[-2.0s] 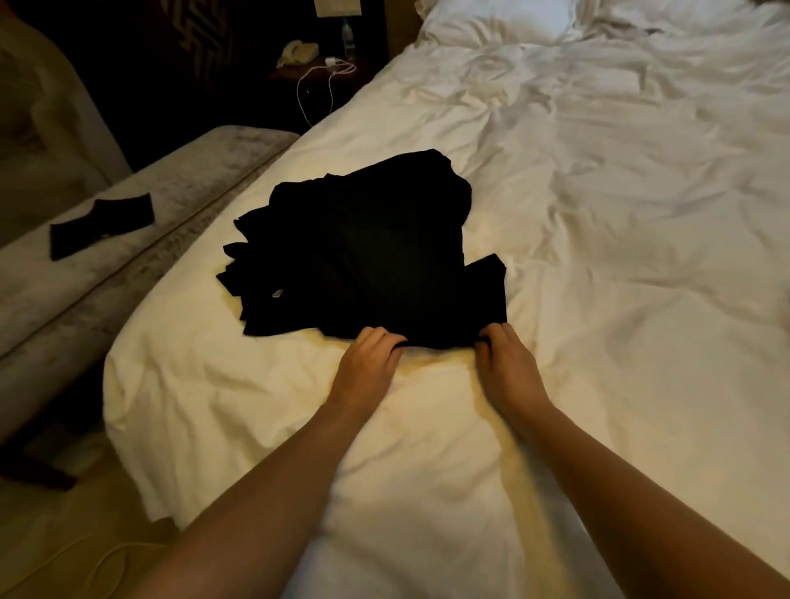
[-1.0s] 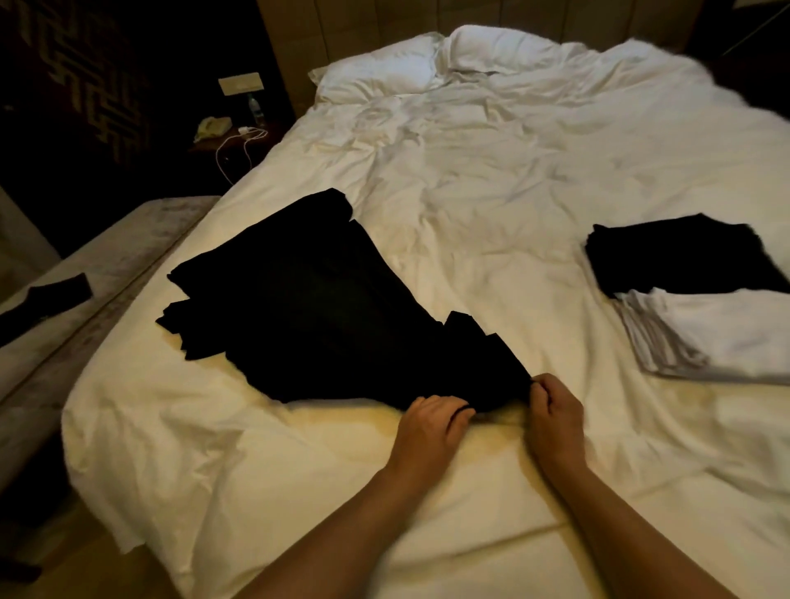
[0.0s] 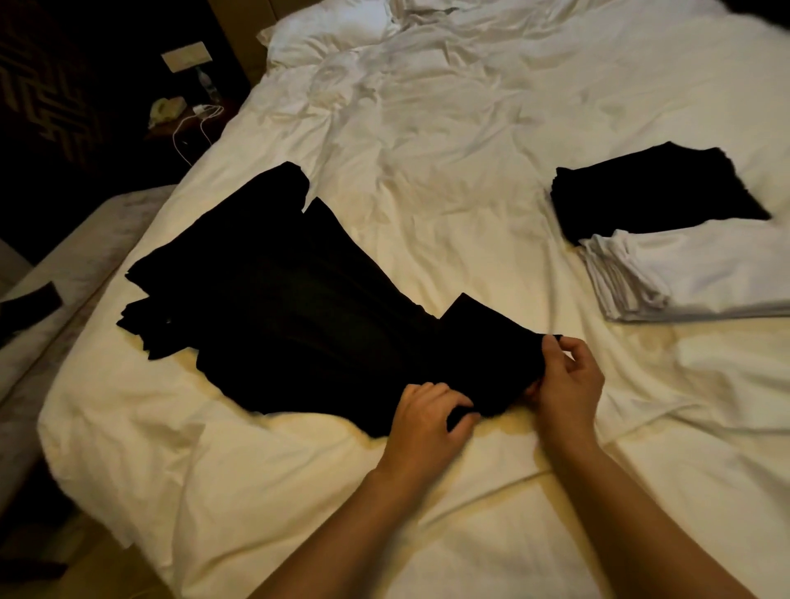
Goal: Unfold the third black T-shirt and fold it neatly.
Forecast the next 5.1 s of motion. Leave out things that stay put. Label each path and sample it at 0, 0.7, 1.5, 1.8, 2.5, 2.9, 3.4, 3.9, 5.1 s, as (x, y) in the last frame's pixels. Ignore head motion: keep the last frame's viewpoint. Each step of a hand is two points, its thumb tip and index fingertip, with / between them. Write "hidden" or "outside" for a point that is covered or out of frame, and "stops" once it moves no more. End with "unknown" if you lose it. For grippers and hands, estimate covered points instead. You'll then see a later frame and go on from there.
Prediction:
black T-shirt with cartoon print: (352, 340) (346, 342) (332, 341) (315, 334) (334, 312) (383, 218) hidden hidden (358, 359)
left hand: (481, 411)/(472, 405) (370, 436)/(387, 416) (300, 415)/(299, 397) (277, 410)/(276, 404) (331, 304)/(333, 294) (340, 108)/(346, 116) outside unknown
right hand: (549, 336)/(546, 350) (391, 472)/(393, 436) (370, 426)/(368, 412) (386, 387)/(375, 385) (502, 277)/(500, 295) (598, 91)/(586, 109) outside unknown

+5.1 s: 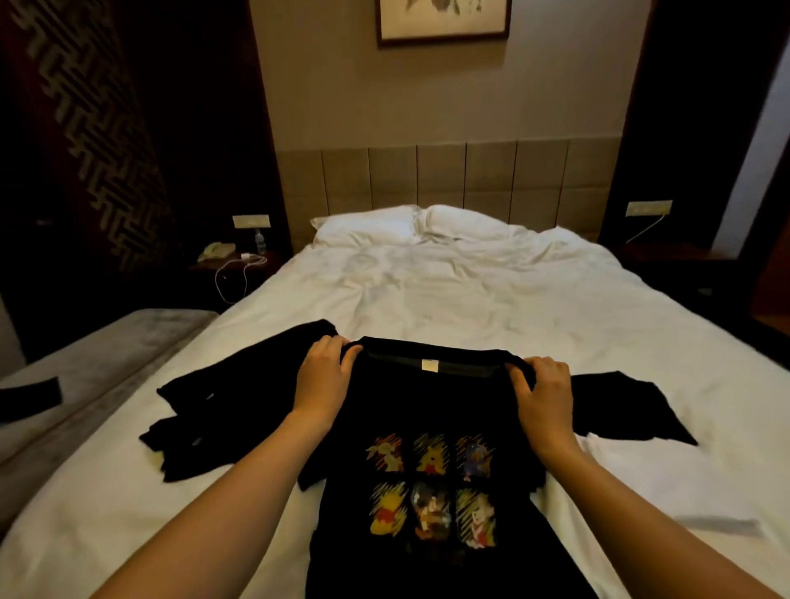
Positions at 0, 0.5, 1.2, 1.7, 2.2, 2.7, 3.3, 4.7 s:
black T-shirt with cartoon print: (432, 506) (432, 492) (435, 505) (436, 510) (436, 510) (434, 522) (430, 501) (430, 526)
left hand: (356, 345)/(350, 350) (371, 362)/(365, 371) (384, 383)/(374, 384) (383, 422)/(382, 413) (341, 523)/(343, 502) outside/(325, 557) (314, 562)/(314, 572) outside
right hand: (515, 368)/(519, 374) (486, 373)/(492, 381) (474, 391)/(484, 395) (461, 427)/(470, 416) (409, 557)/(415, 540) outside (407, 524)/(405, 519) outside

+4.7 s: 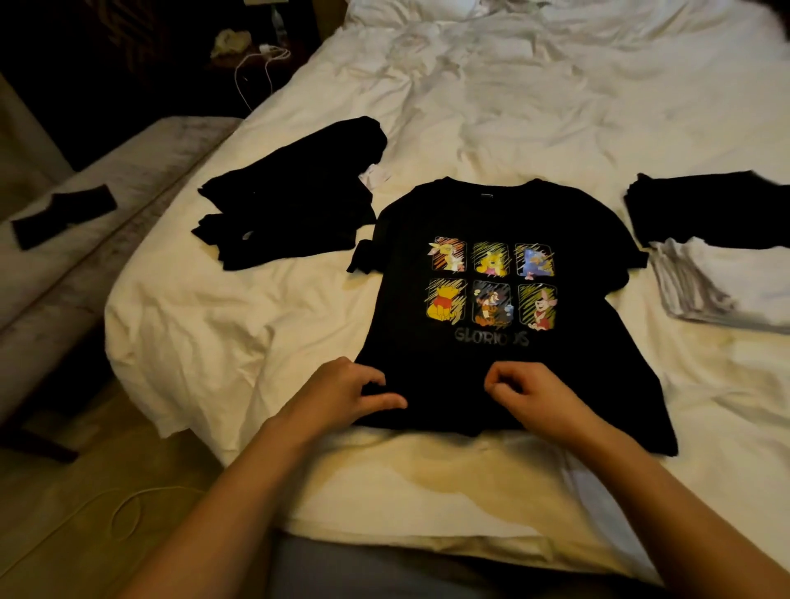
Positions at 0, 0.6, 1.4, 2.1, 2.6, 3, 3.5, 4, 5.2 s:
black T-shirt with cartoon print: (494, 311) (495, 322) (494, 321) (488, 316) (489, 318) (493, 317) (497, 329) (506, 333) (499, 335)
left hand: (406, 403)/(374, 400) (394, 423)/(353, 443) (518, 446)/(514, 436) (527, 376)/(518, 355) (539, 388)/(525, 382) (555, 407)/(551, 401) (588, 485)/(573, 473) (566, 497)/(573, 471) (621, 540)/(592, 528)
right hand: (486, 384)/(489, 397) (466, 452)/(462, 444) (621, 453)/(618, 434) (583, 370)/(593, 352) (615, 389)/(595, 372) (641, 402)/(627, 393) (691, 500)/(665, 457) (727, 513)/(714, 531) (697, 463)/(709, 443)

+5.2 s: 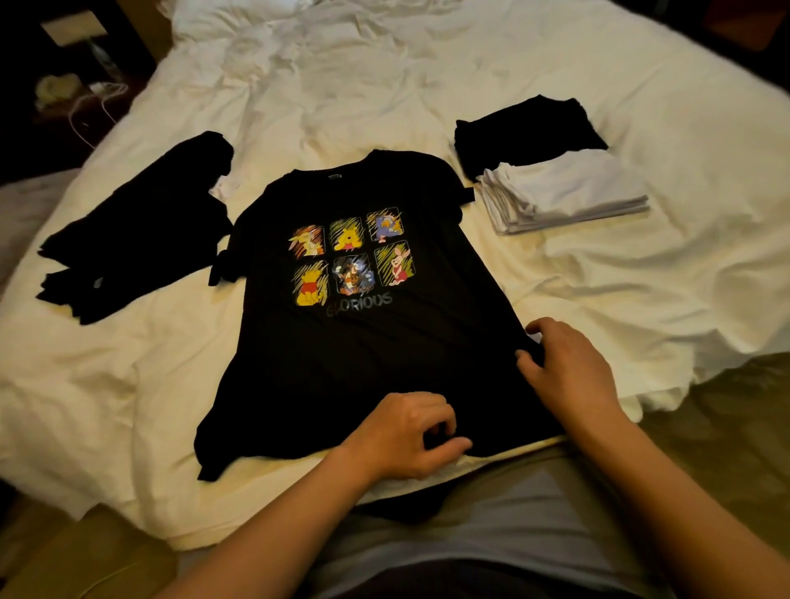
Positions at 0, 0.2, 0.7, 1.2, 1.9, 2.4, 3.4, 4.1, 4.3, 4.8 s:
black T-shirt with cartoon print: (359, 299) (359, 299) (359, 299) (360, 295) (374, 277) (378, 264) (366, 249) (365, 298) (365, 300) (369, 303)
left hand: (468, 431)/(449, 431) (472, 385)/(462, 388) (467, 287)/(465, 273) (453, 192)/(450, 199) (462, 161)/(475, 142) (484, 124)/(483, 118) (435, 79)/(436, 89) (368, 173)/(363, 182) (375, 183)/(355, 173) (384, 204)/(367, 187)
right hand: (521, 346)/(529, 327) (504, 333)/(519, 316) (483, 254)/(493, 248) (468, 194)/(477, 185) (468, 156)/(466, 161) (483, 160)/(481, 174) (440, 140)/(445, 155) (418, 179)/(421, 192) (428, 185)/(441, 198) (401, 204)/(409, 183)

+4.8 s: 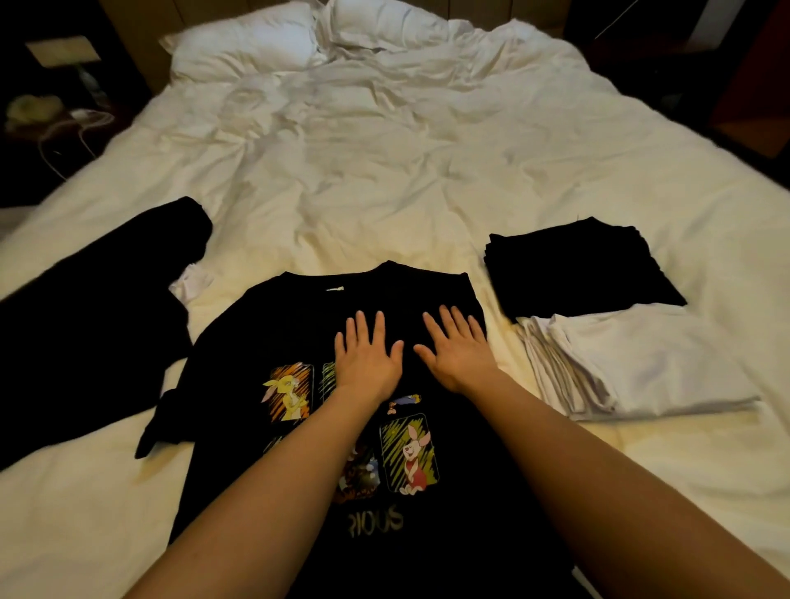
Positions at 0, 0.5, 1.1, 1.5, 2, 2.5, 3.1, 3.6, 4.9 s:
black T-shirt with cartoon print: (368, 488) (368, 488) (363, 488) (345, 484) (330, 481) (347, 479) (347, 471) (345, 469) (362, 481)
left hand: (395, 337)/(374, 309) (322, 388)/(316, 360) (174, 431)/(171, 419) (108, 412)/(124, 417) (113, 390)/(128, 398) (74, 394)/(80, 420) (14, 399)/(40, 404) (16, 395)/(32, 415) (214, 339)/(210, 354)
right hand: (418, 342)/(428, 309) (345, 375)/(367, 335) (193, 423)/(218, 387) (150, 393)/(150, 361) (118, 353)/(113, 355) (180, 377)/(202, 343) (171, 387)/(200, 345) (93, 460)/(83, 441) (296, 376)/(297, 399)

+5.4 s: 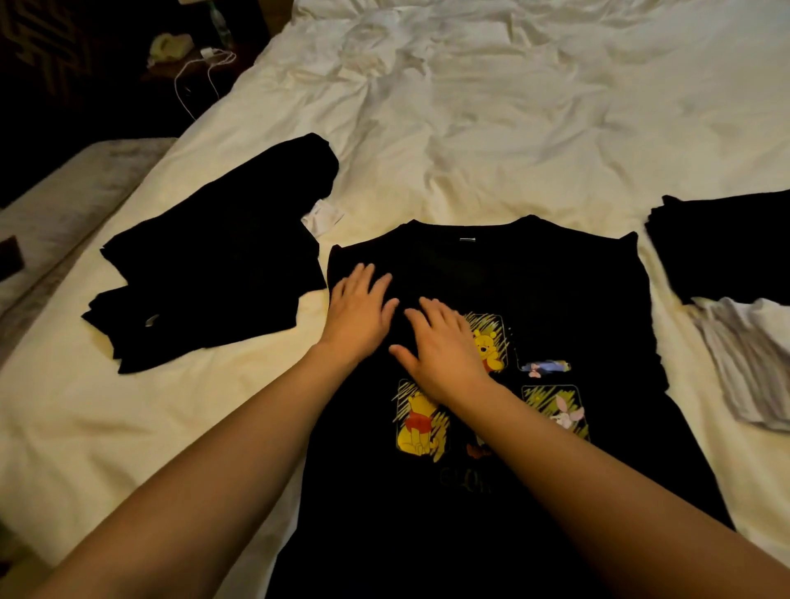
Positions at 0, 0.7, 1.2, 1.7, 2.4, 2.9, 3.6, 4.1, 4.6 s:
black T-shirt with cartoon print: (484, 445) (484, 445) (484, 445) (484, 445) (491, 441) (482, 392) (482, 390) (476, 366) (472, 353)
left hand: (393, 296)/(384, 270) (438, 418)/(416, 373) outside outside outside (381, 539)/(372, 492) (361, 444)/(357, 456) (382, 326)/(365, 344) (392, 257)/(376, 270)
right hand: (393, 342)/(409, 304) (453, 455)/(459, 396) outside outside outside outside/(704, 591) (641, 486)/(658, 496) (589, 331)/(605, 341) (560, 261)/(574, 269)

